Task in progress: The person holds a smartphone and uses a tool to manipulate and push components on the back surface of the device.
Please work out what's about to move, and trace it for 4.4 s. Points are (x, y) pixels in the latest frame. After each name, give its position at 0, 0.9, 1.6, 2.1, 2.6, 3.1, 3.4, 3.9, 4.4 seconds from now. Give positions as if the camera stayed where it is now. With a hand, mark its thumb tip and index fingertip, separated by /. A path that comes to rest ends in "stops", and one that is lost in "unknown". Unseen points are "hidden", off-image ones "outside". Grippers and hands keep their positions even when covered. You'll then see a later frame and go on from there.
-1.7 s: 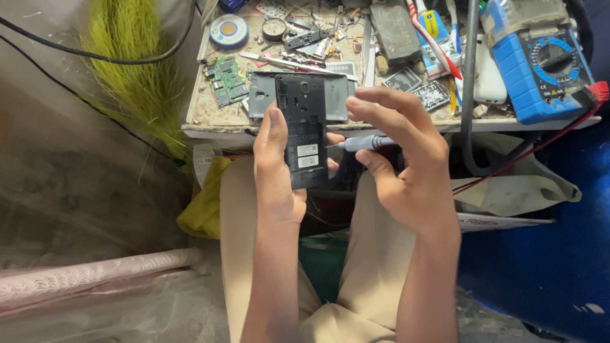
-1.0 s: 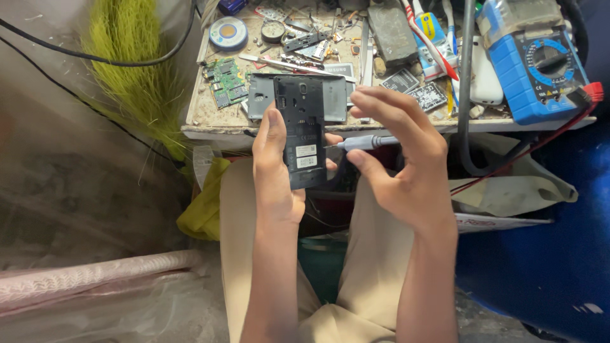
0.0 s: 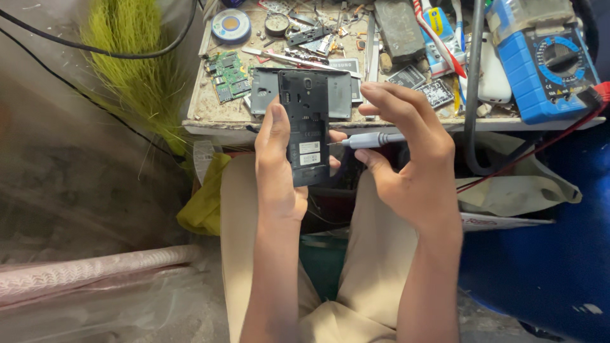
pale blue precision screwdriver: (367, 140) (361, 141) (360, 143) (356, 144) (357, 146) (358, 149) (354, 147) (366, 141) (359, 142)
right hand: (358, 155)/(366, 90) (360, 136)/(364, 90) (354, 147)/(341, 115) (358, 133)/(352, 115) (362, 174)/(316, 151) (335, 138)/(343, 109) (363, 121)/(356, 103) (354, 145)/(352, 109) (357, 135)/(359, 102)

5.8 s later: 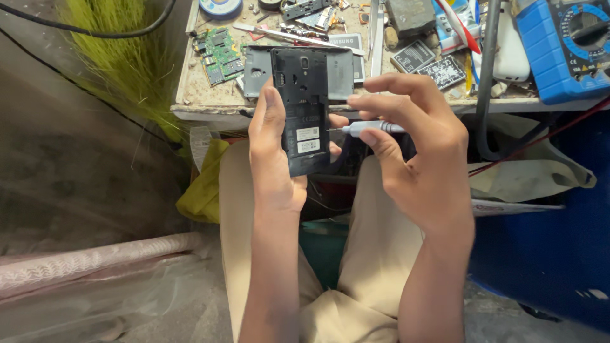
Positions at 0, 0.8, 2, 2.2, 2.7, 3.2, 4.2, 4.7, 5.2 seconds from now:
left hand: (264, 90)/(299, 69) (265, 93)/(300, 74) (266, 92)/(300, 71) (266, 93)/(304, 79) (265, 89)/(303, 83) (260, 92)/(307, 88) (264, 95)/(304, 85) (263, 96)/(305, 90) (266, 97)/(309, 90)
right hand: (364, 130)/(357, 98) (368, 134)/(356, 105) (381, 149)/(344, 119) (356, 154)/(351, 116) (369, 140)/(343, 121) (353, 135)/(355, 106) stops

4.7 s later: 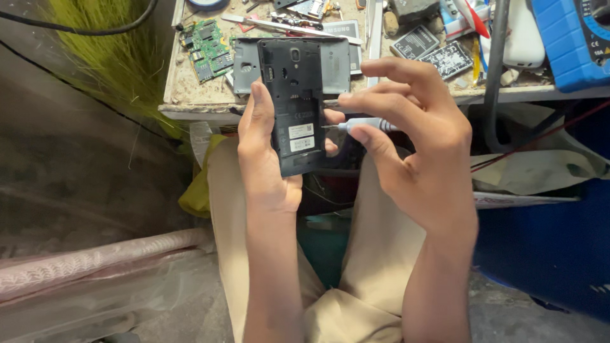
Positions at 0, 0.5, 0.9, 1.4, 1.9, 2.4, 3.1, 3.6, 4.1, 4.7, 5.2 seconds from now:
pale blue precision screwdriver: (364, 124) (364, 123) (354, 127) (342, 131) (353, 130) (360, 130) (369, 122) (372, 119) (370, 121) stops
right hand: (350, 126)/(348, 96) (349, 124)/(349, 96) (352, 113)/(348, 88) (347, 118)/(335, 95) (331, 133)/(330, 98) (355, 143)/(354, 67) (355, 132)/(370, 54) (350, 121)/(388, 31) (343, 138)/(370, 46) (364, 138)/(357, 62) (356, 139)/(349, 76)

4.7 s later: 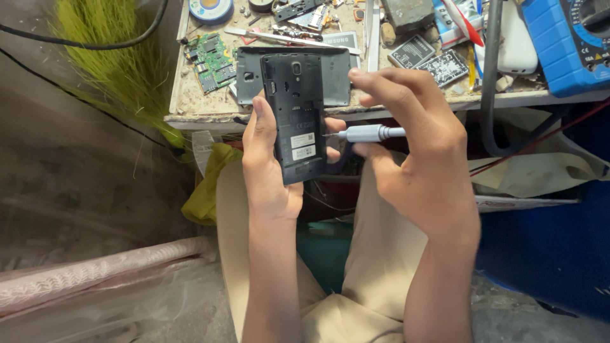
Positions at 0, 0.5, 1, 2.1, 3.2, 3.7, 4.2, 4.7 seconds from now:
pale blue precision screwdriver: (367, 133) (365, 134) (365, 132) (365, 135) (356, 140) (359, 140) (366, 131) (370, 131)
right hand: (363, 148)/(354, 76) (356, 149)/(348, 90) (356, 139)/(348, 90) (345, 146)/(353, 87) (348, 157)/(332, 111) (371, 158)/(340, 94) (357, 143)/(358, 76) (355, 153)/(388, 46)

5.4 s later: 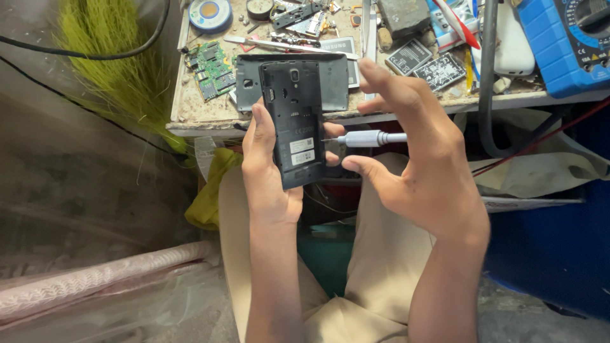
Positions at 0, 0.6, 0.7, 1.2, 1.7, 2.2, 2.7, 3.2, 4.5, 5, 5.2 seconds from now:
pale blue precision screwdriver: (366, 138) (366, 136) (367, 136) (366, 136) (363, 139) (351, 144) (364, 138) (361, 141) (356, 146) (355, 147) (349, 151)
right hand: (349, 165)/(365, 70) (361, 153)/(370, 52) (349, 160)/(384, 55) (357, 149)/(366, 61) (349, 138)/(342, 78) (331, 157)/(331, 86) (348, 156)/(364, 68) (338, 163)/(346, 87) (345, 155)/(332, 93) (355, 159)/(328, 103) (329, 163)/(322, 115)

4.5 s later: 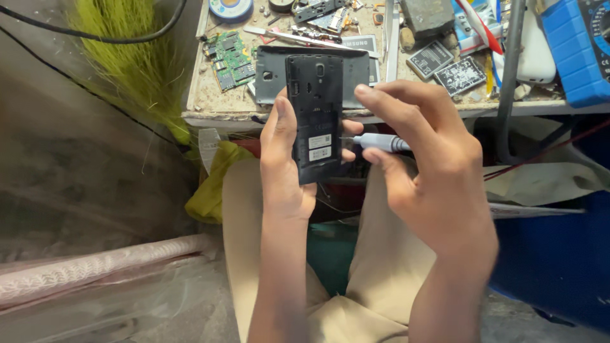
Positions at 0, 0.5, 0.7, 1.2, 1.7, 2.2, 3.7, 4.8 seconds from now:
black smartphone without back cover: (316, 118) (315, 118) (315, 120) (315, 119) (315, 123) (311, 130) (315, 121) (313, 116)
right hand: (365, 151)/(361, 86) (375, 155)/(355, 96) (349, 158)/(348, 108) (349, 155)/(334, 119) (357, 142)/(360, 96) (356, 148)/(360, 97) (361, 166)/(359, 115) (371, 157)/(343, 120)

